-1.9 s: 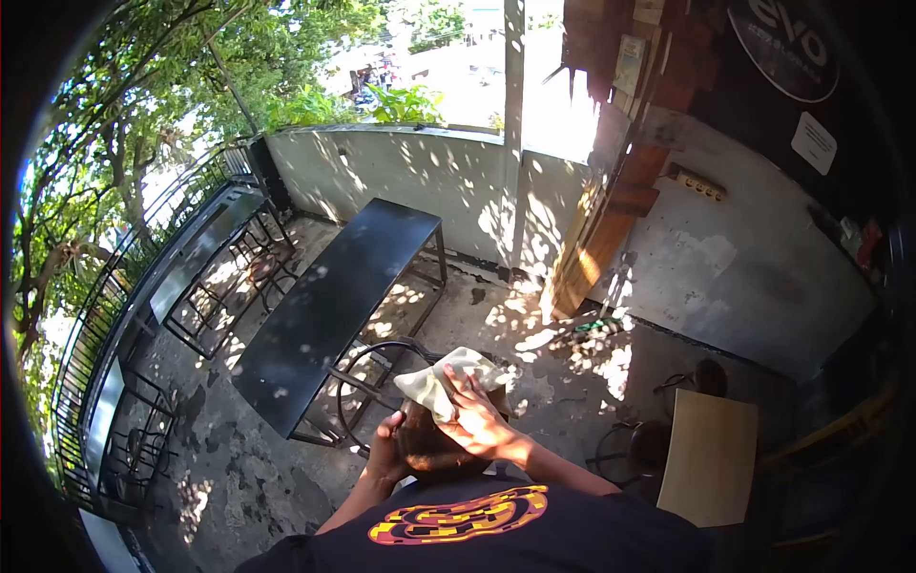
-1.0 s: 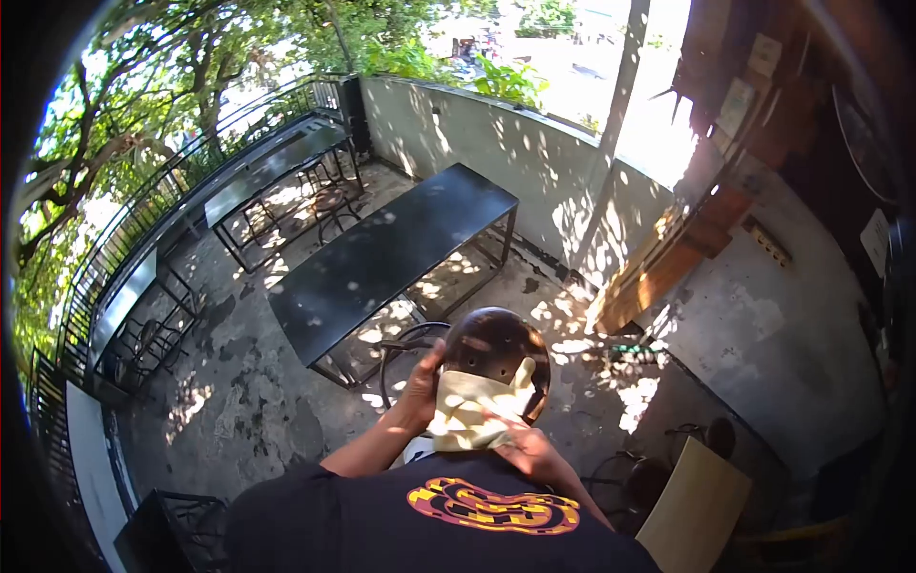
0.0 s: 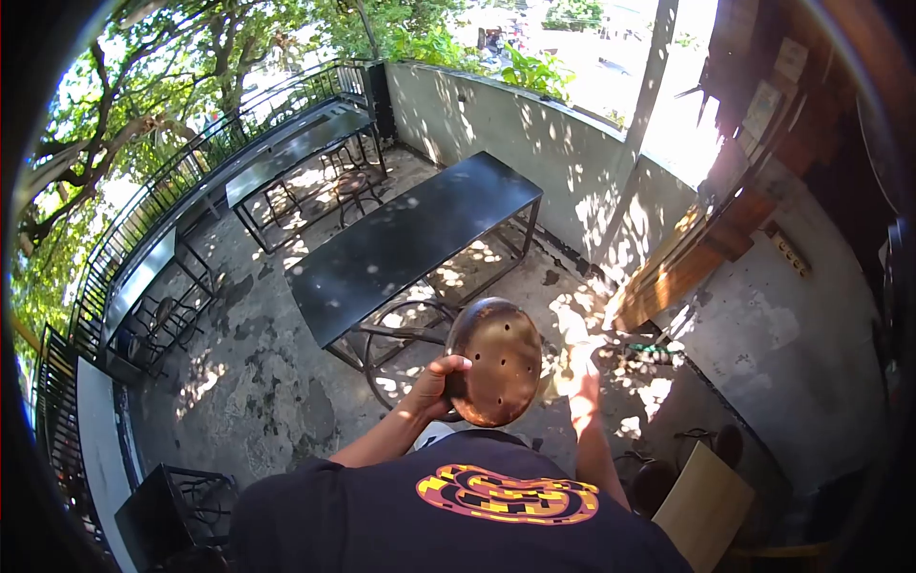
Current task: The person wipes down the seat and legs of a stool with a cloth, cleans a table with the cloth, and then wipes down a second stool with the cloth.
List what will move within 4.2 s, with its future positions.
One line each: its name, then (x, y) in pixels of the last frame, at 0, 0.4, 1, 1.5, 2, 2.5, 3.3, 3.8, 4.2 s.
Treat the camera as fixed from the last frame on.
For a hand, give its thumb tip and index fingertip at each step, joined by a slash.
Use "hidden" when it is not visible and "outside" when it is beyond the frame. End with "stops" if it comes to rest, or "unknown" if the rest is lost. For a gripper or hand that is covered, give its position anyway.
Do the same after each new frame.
stool with round brown seat and black metal legs: (469, 358) (479, 345) (492, 358) (503, 366) (527, 358) (502, 355) (508, 352) (529, 362) (515, 354)
pale yellow cloth: (572, 344) (545, 398) (549, 316) (569, 345) (523, 398) (586, 387) (645, 376) (599, 340) (582, 321)
left hand: (466, 365)/(481, 357) (494, 373)/(501, 353) (497, 397)/(507, 375) (477, 358)/(515, 367) (483, 338)/(533, 362) (486, 361)/(505, 347) (479, 403)/(482, 397) (491, 453)/(517, 423) (469, 452)/(493, 434)
right hand: (577, 357)/(566, 357) (543, 404)/(537, 394) (541, 360)/(548, 333) (573, 393)/(569, 363) (511, 448)/(508, 433) (604, 390)/(595, 391) (681, 381)/(668, 362) (607, 370)/(610, 359) (632, 321)/(621, 315)

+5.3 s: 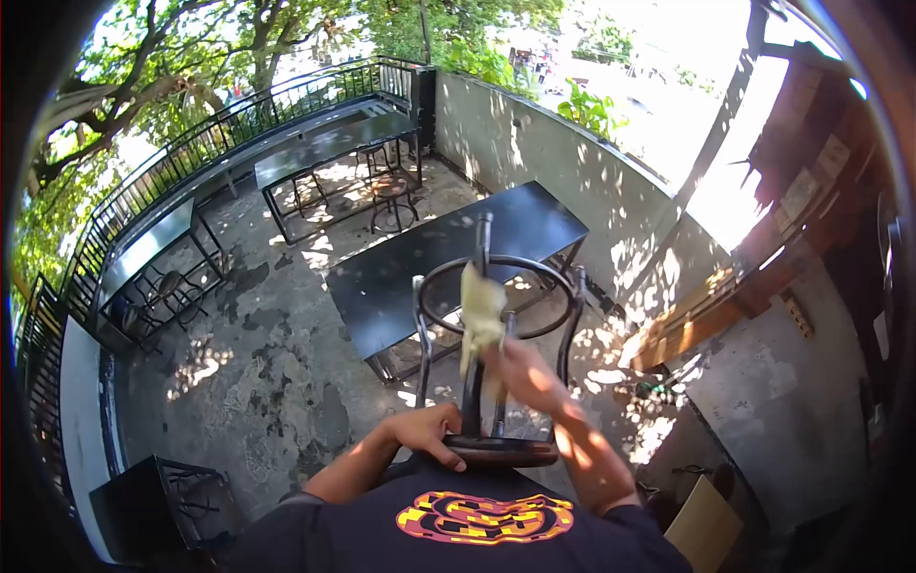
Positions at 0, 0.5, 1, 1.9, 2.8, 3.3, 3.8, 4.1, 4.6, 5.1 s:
stool with round brown seat and black metal legs: (487, 375) (421, 372) (396, 371) (404, 383) (373, 374) (389, 393) (382, 385) (362, 375) (369, 376) (372, 373)
pale yellow cloth: (481, 309) (435, 286) (387, 352) (415, 304) (370, 438) (393, 330) (412, 317) (366, 399) (496, 324) (452, 397)
left hand: (457, 469)/(451, 454) (399, 460)/(390, 450) (384, 458)/(382, 451) (376, 472)/(369, 457) (366, 472)/(364, 460) (371, 472)/(365, 460) (367, 474)/(362, 459) (360, 470)/(359, 461) (340, 457)/(358, 444) (336, 466)/(348, 454)
right hand: (485, 348)/(477, 355) (438, 258)/(430, 273) (399, 359)/(400, 362) (418, 300)/(410, 306) (376, 441)/(374, 432) (386, 342)/(395, 344) (414, 298)/(411, 311) (381, 414)/(374, 409) (481, 328)/(483, 330) (466, 396)/(457, 401)

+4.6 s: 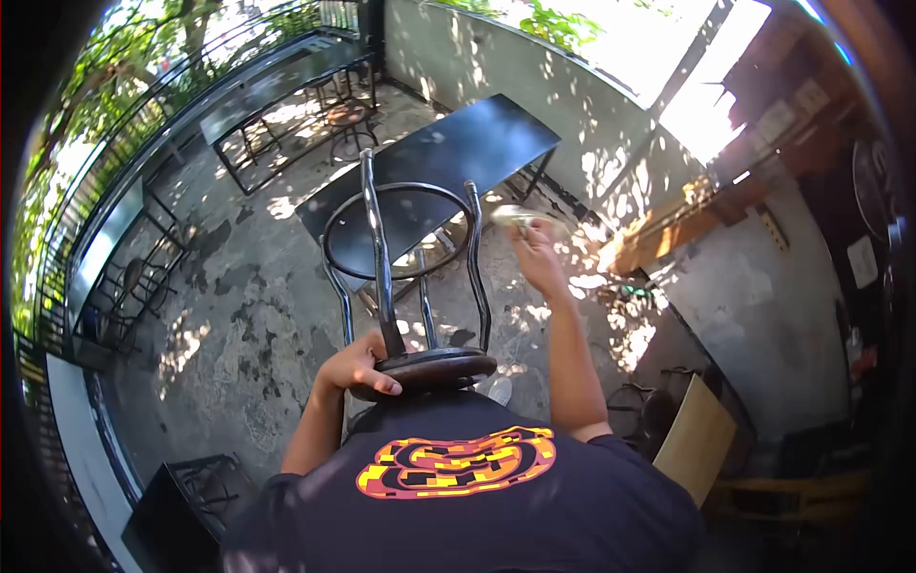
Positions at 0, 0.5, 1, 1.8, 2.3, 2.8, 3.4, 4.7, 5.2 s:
stool with round brown seat and black metal legs: (408, 294) (409, 290) (404, 293) (391, 290) (416, 282) (396, 297) (386, 300) (371, 302) (357, 309)
pale yellow cloth: (524, 222) (492, 303) (468, 291) (463, 285) (429, 326) (426, 326) (467, 298) (450, 217) (437, 319)
left hand: (397, 393)/(406, 374) (393, 406)/(397, 389) (388, 402)/(401, 382) (366, 409)/(382, 388) (317, 334)/(317, 331) (357, 230)/(387, 255) (330, 248)/(357, 272) (320, 256)/(352, 286) (297, 270)/(327, 290)
right hand: (511, 227)/(508, 230) (509, 298)/(496, 306) (498, 293)/(479, 291) (493, 267)/(461, 269) (446, 318)/(424, 314) (439, 317)/(432, 310) (471, 316)/(471, 316) (462, 220)/(450, 224) (462, 322)/(448, 319)

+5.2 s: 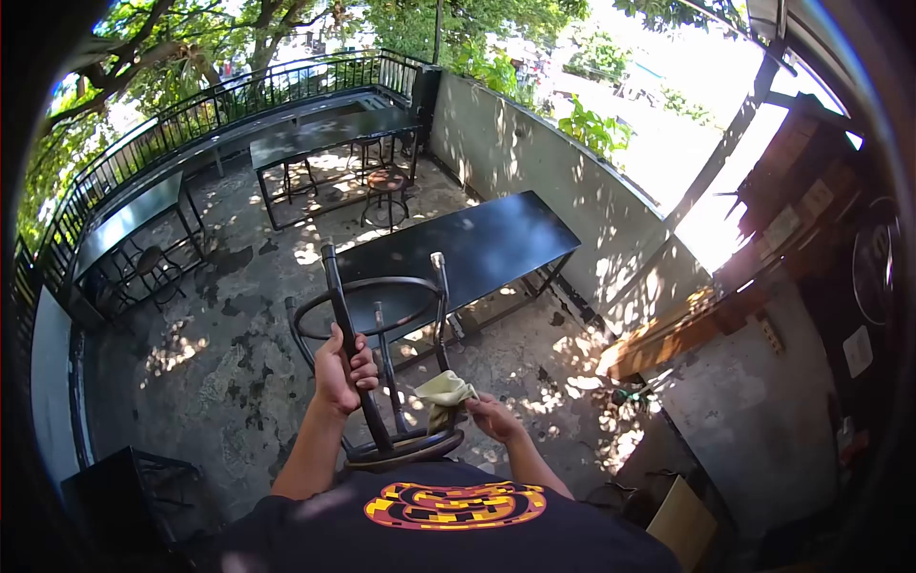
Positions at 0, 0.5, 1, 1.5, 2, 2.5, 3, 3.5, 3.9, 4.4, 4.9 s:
stool with round brown seat and black metal legs: (381, 370) (417, 363) (417, 366) (432, 372) (425, 374) (411, 378) (432, 372) (433, 370) (427, 368) (439, 365) (415, 366)
pale yellow cloth: (445, 394) (417, 404) (450, 387) (523, 331) (481, 395) (462, 410) (497, 323) (494, 377) (479, 388) (504, 330) (468, 414)
left hand: (333, 321)/(357, 346) (334, 311)/(346, 309) (394, 306)/(414, 332) (408, 314)/(424, 344) (393, 317)/(410, 345) (371, 321)/(391, 346) (399, 319)/(414, 348) (402, 313)/(419, 343) (396, 313)/(411, 340) (407, 309)/(421, 337) (362, 314)/(381, 336)
right hand: (468, 401)/(455, 396) (430, 418)/(416, 408) (476, 383)/(474, 368) (528, 322)/(528, 312) (500, 396)/(493, 393) (473, 424)/(466, 419) (499, 339)/(491, 330) (515, 363)/(504, 367) (491, 400)/(480, 396) (522, 333)/(508, 330) (492, 412)/(474, 403)

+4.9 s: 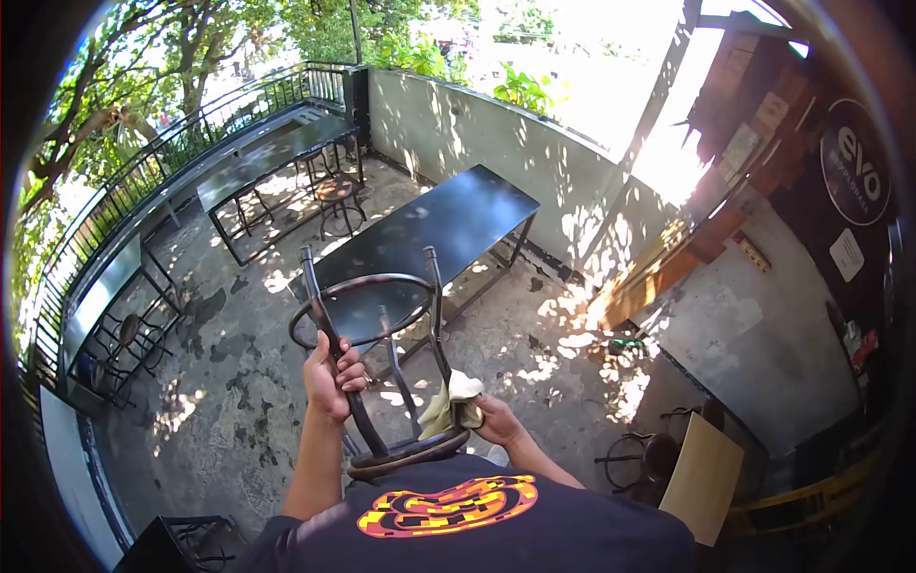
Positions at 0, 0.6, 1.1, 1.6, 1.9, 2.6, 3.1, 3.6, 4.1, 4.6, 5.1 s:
stool with round brown seat and black metal legs: (384, 370) (414, 358) (410, 365) (388, 368) (403, 365) (395, 369) (380, 374) (417, 366) (386, 362) (381, 367) (418, 363)
pale yellow cloth: (452, 404) (405, 409) (514, 286) (465, 390) (471, 316) (474, 321) (442, 389) (403, 391) (492, 336) (447, 386) (511, 300)
left hand: (317, 331)/(340, 348) (372, 318)/(402, 330) (373, 318)/(397, 348) (345, 323)/(370, 351) (375, 321)/(397, 351) (361, 325)/(383, 354) (327, 334)/(352, 355) (351, 306)/(370, 310) (367, 315)/(393, 341) (355, 322)/(379, 350) (399, 318)/(419, 351)
right hand: (475, 396)/(455, 391) (417, 428)/(406, 416) (507, 309)/(505, 300) (489, 393)/(475, 391) (490, 295)/(477, 297) (490, 303)/(476, 300) (470, 397)/(453, 394) (421, 403)/(408, 407) (517, 324)/(503, 326) (468, 388)/(463, 391) (512, 303)/(506, 298)

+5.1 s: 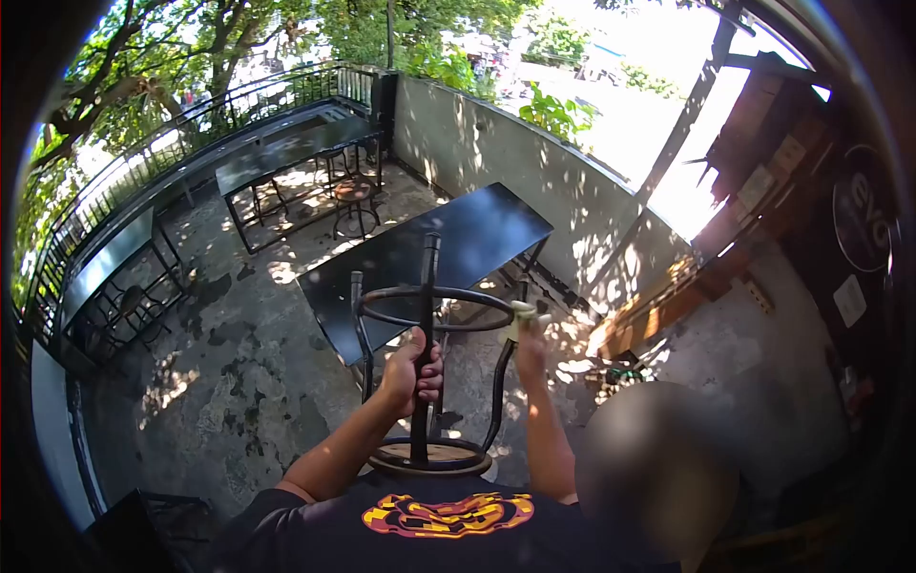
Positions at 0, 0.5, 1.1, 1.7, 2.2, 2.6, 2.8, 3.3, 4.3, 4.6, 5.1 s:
stool with round brown seat and black metal legs: (429, 370) (407, 365) (398, 365) (441, 362) (423, 374) (454, 362) (434, 358) (414, 360) (440, 368) (409, 372) (432, 372)
pale yellow cloth: (522, 318) (482, 364) (470, 388) (517, 327) (478, 394) (462, 397) (435, 394) (492, 402) (524, 326) (479, 390) (509, 308)
left hand: (415, 324)/(431, 358) (385, 317)/(406, 348) (365, 317)/(386, 347) (419, 315)/(434, 349) (366, 321)/(386, 347) (368, 325)/(350, 316) (417, 305)/(448, 326) (397, 306)/(418, 340) (419, 315)/(434, 352) (375, 315)/(394, 348) (409, 316)/(425, 351)
right hand: (524, 321)/(518, 316) (482, 377)/(476, 373) (481, 410)/(473, 401) (525, 321)/(523, 312) (504, 393)/(485, 381) (492, 390)/(455, 382) (463, 392)/(430, 381) (522, 381)/(512, 382) (527, 322)/(513, 327) (494, 405)/(478, 405) (484, 347)/(490, 339)

